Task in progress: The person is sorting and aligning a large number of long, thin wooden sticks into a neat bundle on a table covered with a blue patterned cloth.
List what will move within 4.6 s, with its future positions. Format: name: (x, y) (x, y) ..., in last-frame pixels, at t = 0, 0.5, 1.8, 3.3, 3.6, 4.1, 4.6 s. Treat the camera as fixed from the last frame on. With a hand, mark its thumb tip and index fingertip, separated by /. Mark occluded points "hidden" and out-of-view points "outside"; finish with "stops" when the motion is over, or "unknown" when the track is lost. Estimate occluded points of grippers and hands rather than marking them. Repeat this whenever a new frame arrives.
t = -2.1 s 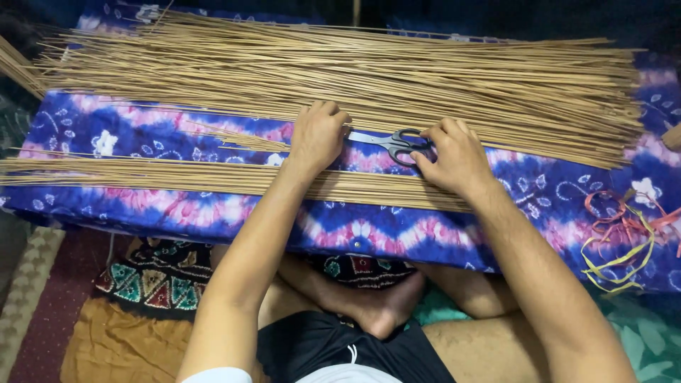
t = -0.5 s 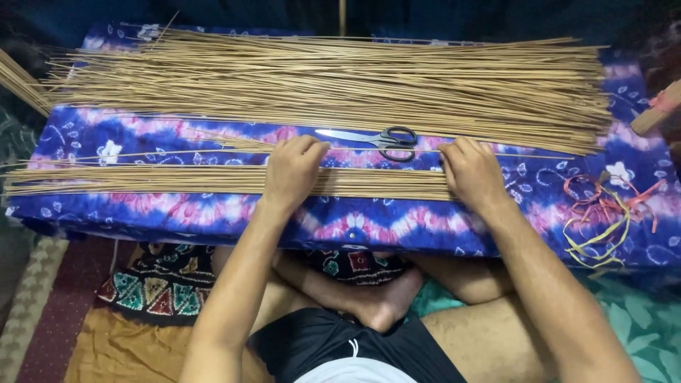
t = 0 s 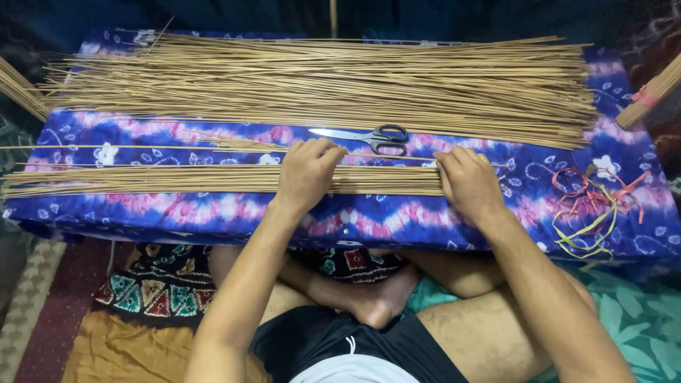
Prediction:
long thin wooden stick: (255, 149) (213, 154) (247, 164) (255, 171) (257, 172) stops
left hand: (335, 151)/(342, 156) (361, 160)/(361, 165) (340, 175)/(340, 169) (358, 164)/(363, 162) (359, 168)/(363, 164) (364, 170)/(370, 168) (363, 167)/(369, 169)
right hand: (439, 164)/(437, 157) (440, 173)/(438, 165) (457, 173)/(457, 168) (478, 166)/(485, 152) (475, 167)/(489, 149) (479, 168)/(495, 150) (475, 174)/(500, 147)

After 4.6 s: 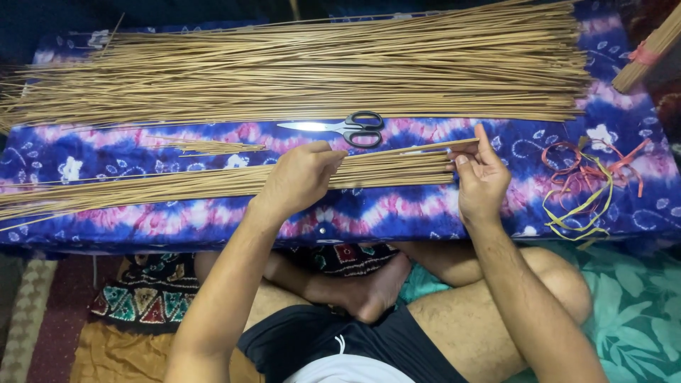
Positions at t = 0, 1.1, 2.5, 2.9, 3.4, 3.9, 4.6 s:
long thin wooden stick: (229, 178) (225, 179) (268, 177) (335, 182) (368, 179) (424, 197) (446, 217)
left hand: (334, 162)/(341, 163) (326, 163)/(333, 166) (356, 183)/(348, 187) (322, 176)/(319, 177) (316, 173)/(311, 172) (341, 183)/(333, 181) (338, 183)/(333, 184)
right hand: (458, 156)/(483, 125) (452, 168)/(476, 127) (378, 193)/(377, 188) (396, 185)/(398, 184) (415, 187)/(413, 186) (377, 195)/(373, 189) (369, 196)/(365, 191)

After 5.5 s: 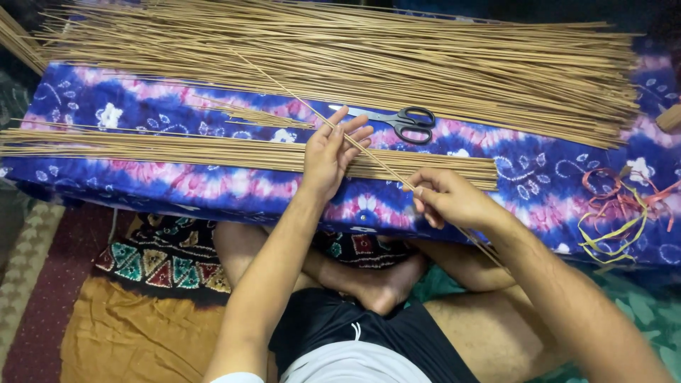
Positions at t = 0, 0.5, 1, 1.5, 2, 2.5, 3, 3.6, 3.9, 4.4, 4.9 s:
black-handled scissors: (393, 120) (392, 117) (393, 123) (351, 124) (342, 121) (343, 121) (345, 120) (346, 118) (364, 104) (384, 119) (389, 119)
long thin wooden stick: (431, 202) (397, 200) (388, 200) (386, 199) (383, 197) (385, 200) (384, 199) (422, 237) (425, 241) (429, 239) (445, 204)
left hand: (339, 127)/(343, 109) (324, 141)/(332, 130) (326, 145)/(336, 133) (330, 148)/(339, 135) (334, 152)/(342, 136) (334, 150)/(342, 139) (335, 146)/(343, 138) (336, 148)/(344, 138) (336, 147)/(345, 138) (326, 141)/(337, 132) (272, 112)/(280, 100)
right hand: (422, 191)/(409, 191) (419, 129)/(420, 117) (413, 141)/(413, 126) (365, 141)/(390, 127) (353, 138)/(378, 113) (362, 132)/(383, 115) (356, 136)/(383, 118) (360, 134)/(383, 116) (381, 124)/(403, 103) (409, 122)/(407, 115) (407, 182)/(405, 198)

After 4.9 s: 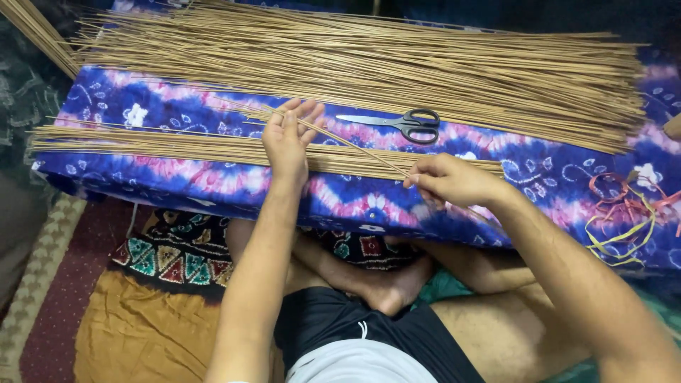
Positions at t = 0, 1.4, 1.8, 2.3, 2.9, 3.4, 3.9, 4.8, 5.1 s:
long thin wooden stick: (452, 200) (463, 183) (391, 155) (289, 139) (287, 134) (286, 132) (284, 134) hidden hidden
left hand: (288, 112)/(296, 101) (387, 168)/(385, 168) (339, 151)/(342, 150) (359, 152)/(363, 151) (350, 144)/(351, 143) (342, 147)/(343, 142) (344, 151)/(342, 145) (348, 140)/(348, 137) (348, 140)/(348, 137)
right hand: (416, 178)/(414, 194) (420, 175)/(412, 172) (465, 169)/(465, 171) (480, 169)/(474, 168) (505, 165)/(511, 156) (500, 164)/(502, 154) (498, 169)/(499, 161) (508, 168)/(504, 161) (507, 167)/(502, 160)

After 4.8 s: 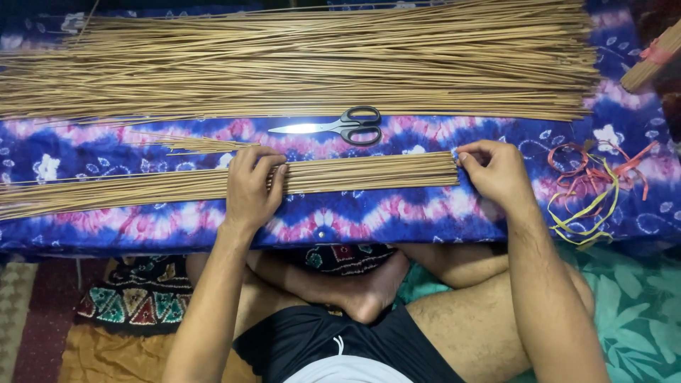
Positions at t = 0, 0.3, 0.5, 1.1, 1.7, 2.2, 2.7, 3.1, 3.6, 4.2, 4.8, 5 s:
short thin stick offcut: hidden hidden hidden hidden hidden hidden hidden (163, 132) (163, 131) (210, 147) hidden hidden
left hand: (285, 165)/(284, 162) (285, 166)/(285, 163) (285, 166)/(284, 164) (283, 165)/(283, 165) (282, 165)/(282, 166) (281, 166)/(281, 167) (202, 158)/(202, 160) (167, 164)/(167, 167) (152, 159)/(153, 163) (159, 156)/(161, 160) (236, 144)/(235, 145) (252, 146)/(250, 147)
right hand: (465, 161)/(459, 154) (463, 160)/(457, 154) (463, 163)/(457, 157) (464, 165)/(457, 159) (466, 167)/(461, 163) (463, 169)/(459, 165) (350, 159)/(351, 152) (209, 136)/(213, 132) (195, 122)/(202, 120) (262, 149)/(267, 147) (330, 97)/(333, 94) (331, 95)/(334, 94)

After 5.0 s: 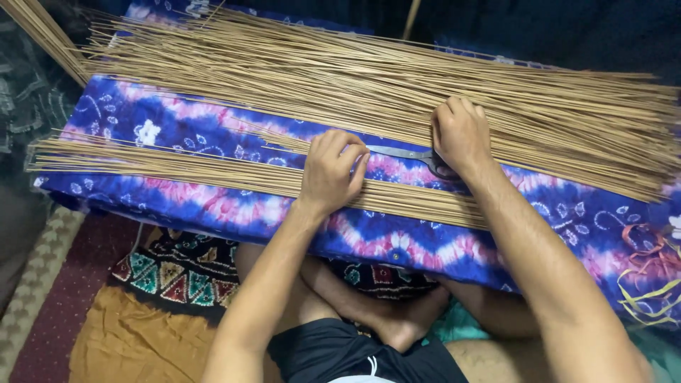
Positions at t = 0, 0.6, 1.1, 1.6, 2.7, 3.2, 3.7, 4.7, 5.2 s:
long thin wooden stick: (404, 139) (419, 160) (396, 164) (355, 167) (295, 173) (294, 177) (317, 171) (322, 163) (297, 148)
left hand: (367, 153)/(366, 153) (410, 166)/(409, 166) (388, 169)/(391, 168) (403, 170)/(404, 170) (426, 192)/(424, 193) (427, 194)/(424, 191) (431, 191)/(430, 191) (435, 196)/(436, 194) (436, 192)/(445, 186)
right hand: (434, 120)/(438, 119) (460, 164)/(459, 161) (530, 165)/(533, 160) (517, 178)/(520, 177) (528, 215)/(523, 204) (528, 214)/(523, 204) (532, 210)/(529, 203) (533, 216)/(531, 210) (550, 216)/(550, 208)

